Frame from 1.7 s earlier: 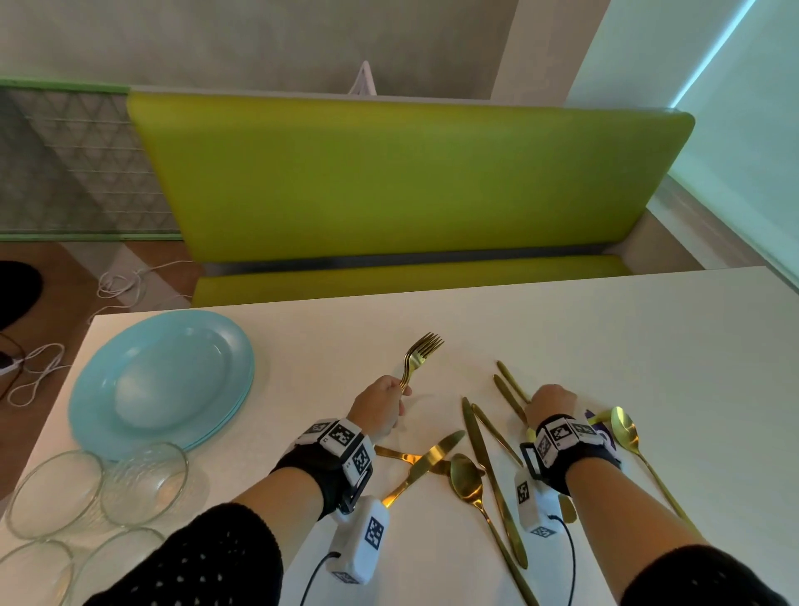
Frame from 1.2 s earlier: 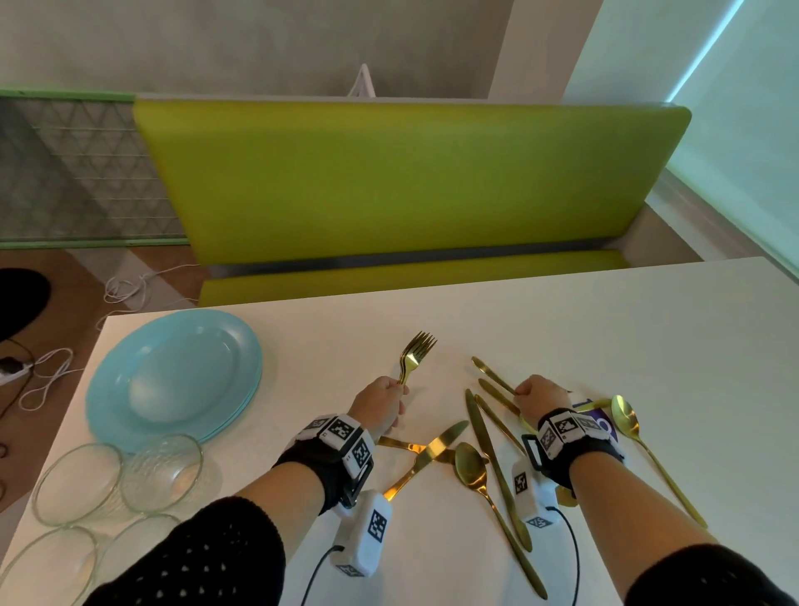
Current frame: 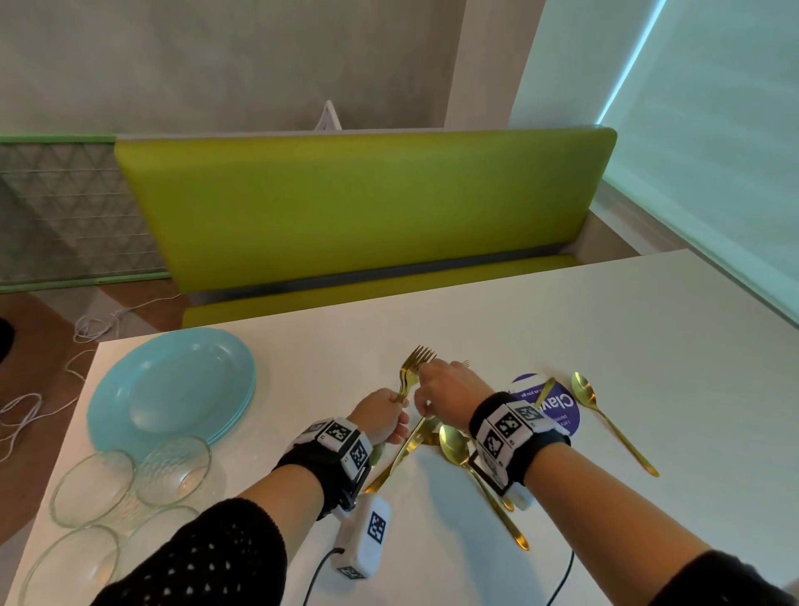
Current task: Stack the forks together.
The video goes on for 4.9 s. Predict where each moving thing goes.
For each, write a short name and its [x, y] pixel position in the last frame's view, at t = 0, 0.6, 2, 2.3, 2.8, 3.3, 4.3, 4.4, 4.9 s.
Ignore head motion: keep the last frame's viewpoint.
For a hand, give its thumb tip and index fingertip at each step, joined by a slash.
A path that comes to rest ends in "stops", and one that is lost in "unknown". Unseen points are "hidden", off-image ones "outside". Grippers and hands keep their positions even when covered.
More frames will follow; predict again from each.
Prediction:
bunch of gold forks: [406, 385] [416, 397] [409, 413] [409, 411] [424, 413] [422, 403] [418, 394] [419, 393] [428, 399]
gold spoon: [481, 485] [481, 485] [475, 482] [455, 431] [430, 418] [429, 392] [426, 386] [426, 385] hidden
gold spoon: [541, 400] [541, 400] [541, 400] [541, 400] [541, 400] [530, 407] [522, 400] [521, 384] [445, 403]
left hand: [395, 401]/[408, 404] [408, 426]/[423, 431] [407, 419]/[419, 426] [413, 414]/[422, 422] [431, 410]/[438, 417] [427, 402]/[434, 406] [427, 393]/[432, 398] [428, 392]/[433, 397] [440, 393]/[445, 398]
right hand: [421, 401]/[415, 407] [419, 407]/[416, 410] [476, 480]/[477, 480] [454, 435]/[452, 439] [432, 417]/[430, 425] [506, 399]/[500, 405] [523, 401]/[521, 397] [511, 387]/[511, 387] [436, 404]/[437, 410]

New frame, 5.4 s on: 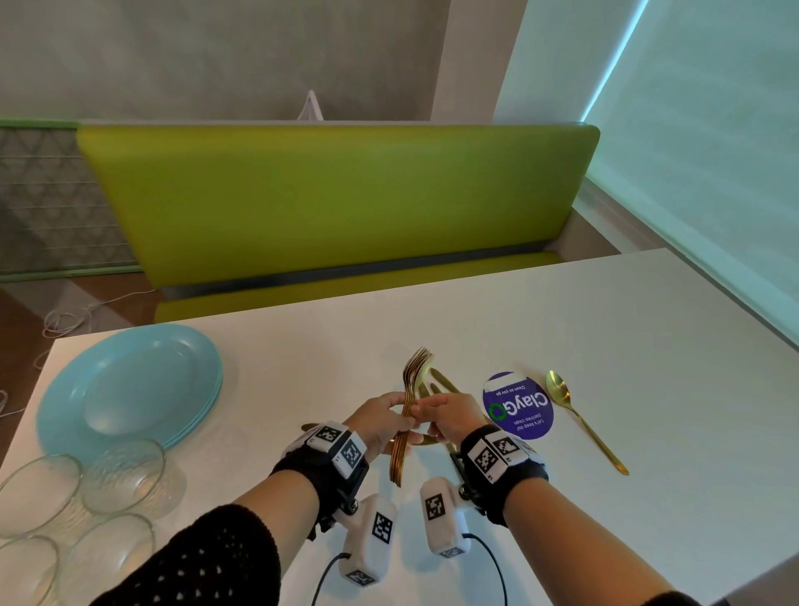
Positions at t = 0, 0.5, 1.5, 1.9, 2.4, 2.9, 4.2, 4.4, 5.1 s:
bunch of gold forks: [407, 406] [401, 405] [402, 396] [413, 409] [422, 407] [424, 397] [280, 549] outside outside
gold spoon: [470, 433] [470, 434] [425, 426] [422, 417] hidden hidden hidden hidden hidden
gold spoon: [583, 422] [583, 422] [583, 422] [583, 422] [583, 422] [581, 418] [279, 573] outside hidden
left hand: [417, 419]/[421, 403] [404, 420]/[411, 401] [404, 410]/[412, 406] [419, 423]/[428, 416] [427, 423]/[435, 415] [428, 410]/[434, 401] [297, 562]/[297, 550] outside outside
right hand: [412, 408]/[411, 410] [473, 419]/[473, 422] [440, 417]/[437, 412] [448, 455]/[442, 441] [459, 387]/[459, 385] [583, 423]/[580, 427] [299, 556]/[294, 570] outside outside

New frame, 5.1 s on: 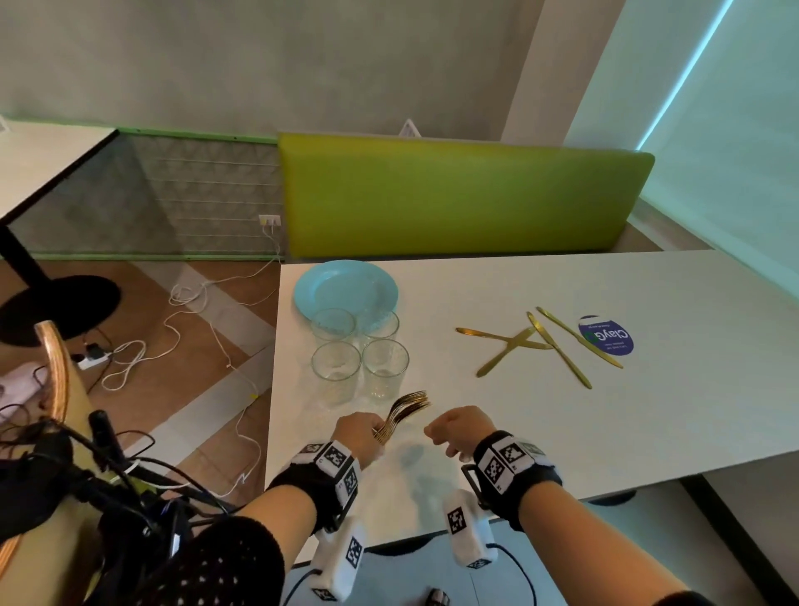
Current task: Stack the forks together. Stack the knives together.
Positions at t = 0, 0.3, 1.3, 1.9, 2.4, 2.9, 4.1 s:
bunch of gold forks: [386, 427] [359, 445] [355, 437] hidden hidden hidden hidden
gold knife: [504, 352] [504, 352] [504, 352] [504, 352] [504, 352] [500, 353] [531, 341]
left hand: [379, 443]/[385, 433] [343, 452]/[357, 446] [349, 448]/[346, 422] [437, 380]/[435, 371] [499, 339]/[496, 347] [500, 344]/[492, 347] [534, 331]/[531, 328]
right hand: [427, 429]/[430, 435] [447, 432]/[451, 440] [456, 435]/[462, 441] [472, 393]/[477, 399] [552, 340]/[555, 345] [567, 340]/[571, 347] [536, 333]/[537, 337]

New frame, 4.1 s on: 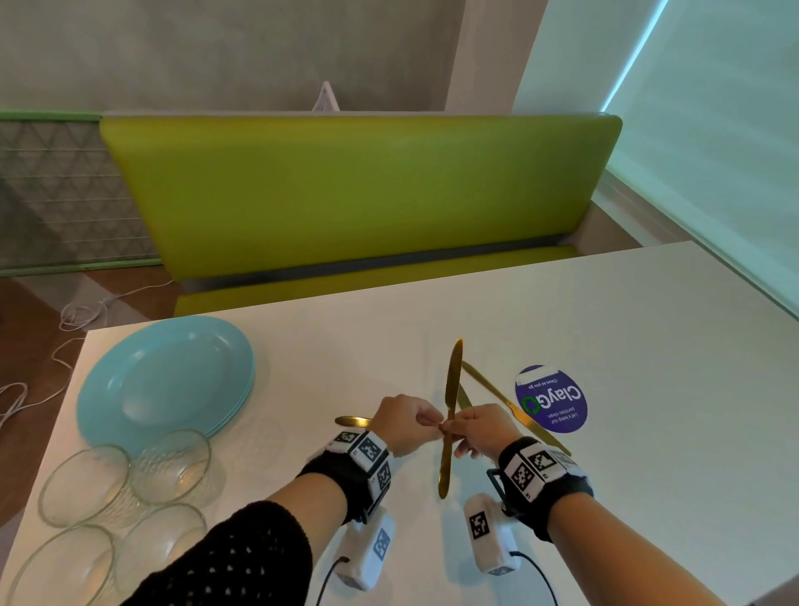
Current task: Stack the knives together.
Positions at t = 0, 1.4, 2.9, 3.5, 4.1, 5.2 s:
gold knife: [449, 419] [423, 411] [391, 405] [395, 408] [378, 404] [360, 397]
gold knife: [397, 426] [412, 410] hidden hidden hidden hidden
gold knife: [476, 425] [476, 425] [485, 440] [407, 408] hidden hidden
gold knife: [514, 409] [514, 409] [514, 409] [514, 409] [514, 409] [461, 391]
left hand: [441, 427]/[440, 415] [418, 415]/[428, 410] [394, 399]/[403, 407] [403, 402]/[411, 411] [384, 402]/[392, 409] [359, 404]/[369, 394]
right hand: [446, 425]/[444, 436] [420, 415]/[420, 424] [484, 446]/[504, 451] [402, 415]/[409, 426] [412, 400]/[420, 403] [446, 387]/[436, 384]

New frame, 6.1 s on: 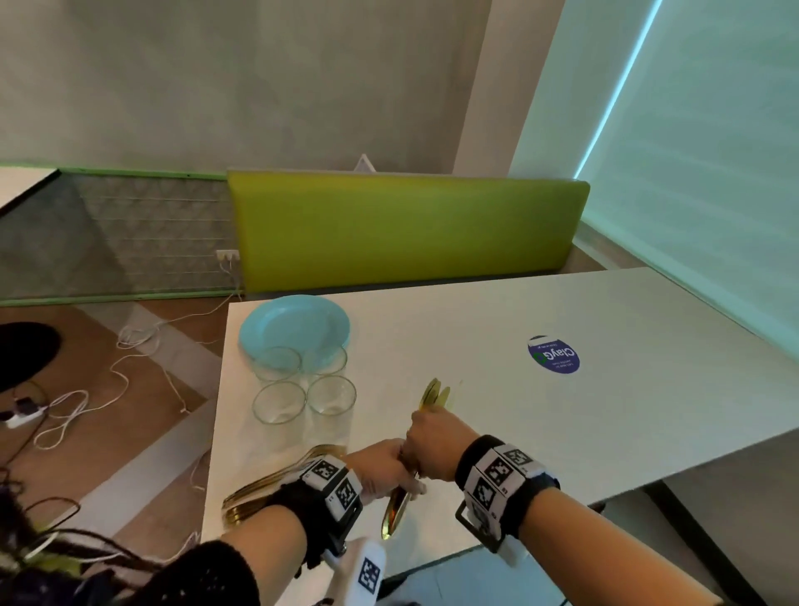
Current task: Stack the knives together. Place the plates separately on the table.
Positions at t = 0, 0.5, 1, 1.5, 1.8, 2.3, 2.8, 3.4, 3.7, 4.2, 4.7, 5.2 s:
gold knife: [412, 459] [367, 510] [315, 525] [312, 520] [314, 520] [319, 531] stops
stack of blue plates: [295, 332] [295, 332] [295, 332] [295, 332] [295, 332] [295, 332] [295, 332] [295, 332] [298, 335] [295, 287] [338, 306] [449, 396]
blue plate: [295, 330] [295, 330] [295, 330] [295, 330] [295, 330] [295, 330] [295, 330] [295, 330] [298, 333] [295, 286] [339, 301] [466, 374]
left hand: [419, 498]/[425, 477] [361, 558]/[378, 535] [278, 542]/[302, 519] [265, 529]/[281, 517] [269, 520]/[287, 514] [277, 490]/[293, 485] [307, 312]/[313, 307] [251, 323]/[245, 302] [253, 348]/[247, 332] [249, 298]/[239, 275] [277, 310]/[276, 293] [400, 355]/[389, 373]
right hand: [415, 451]/[422, 456] [361, 513]/[366, 510] [381, 506]/[384, 498] [382, 499]/[384, 494] [387, 489]/[389, 484] [390, 463]/[392, 461] [381, 354]/[387, 356] [343, 329]/[356, 316] [335, 339]/[346, 328] [336, 297]/[347, 281] [395, 312]/[406, 300] [531, 399]/[533, 409]

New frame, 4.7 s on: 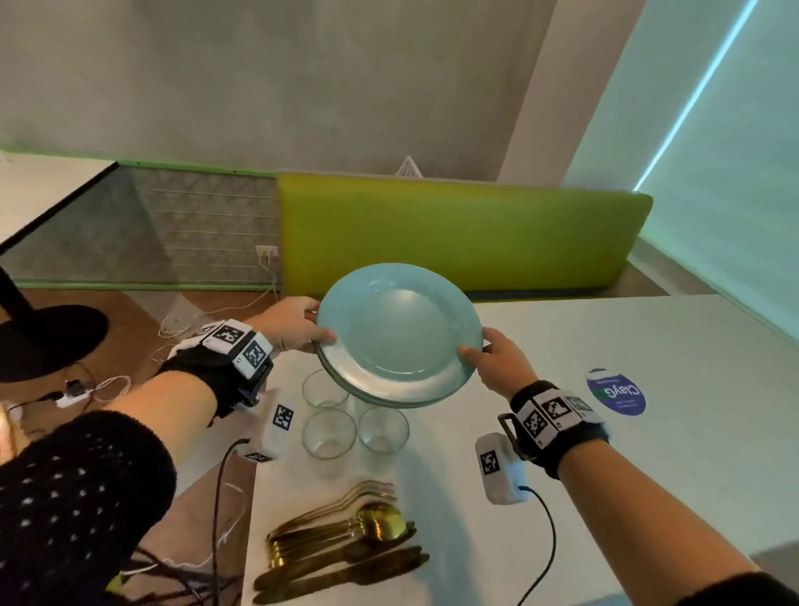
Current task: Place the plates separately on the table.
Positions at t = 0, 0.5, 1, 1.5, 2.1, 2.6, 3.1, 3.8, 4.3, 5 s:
stack of blue plates: [398, 337] [522, 453] [601, 417] [522, 356] [508, 358] [523, 376] [541, 388] [578, 384] [566, 383] [640, 377]
blue plate: [399, 332] [540, 429] [672, 422] [681, 465] [595, 493] [586, 500] [581, 507] [581, 506] [577, 503] [589, 499]
left hand: [335, 339]/[333, 318] [467, 401]/[450, 416] [544, 369]/[542, 386] [482, 322]/[468, 333] [466, 319]/[456, 330] [483, 335]/[473, 343] [499, 342]/[485, 351] [532, 336]/[526, 348] [527, 335]/[515, 347] [592, 327]/[576, 339]
right hand: [459, 347]/[468, 332] [617, 464]/[617, 476] [753, 453]/[730, 458] [750, 506]/[732, 514] [647, 540]/[634, 555] [619, 570]/[621, 567] [611, 583]/[608, 578] [634, 574]/[638, 586] [633, 561]/[634, 568] [713, 414]/[713, 416]

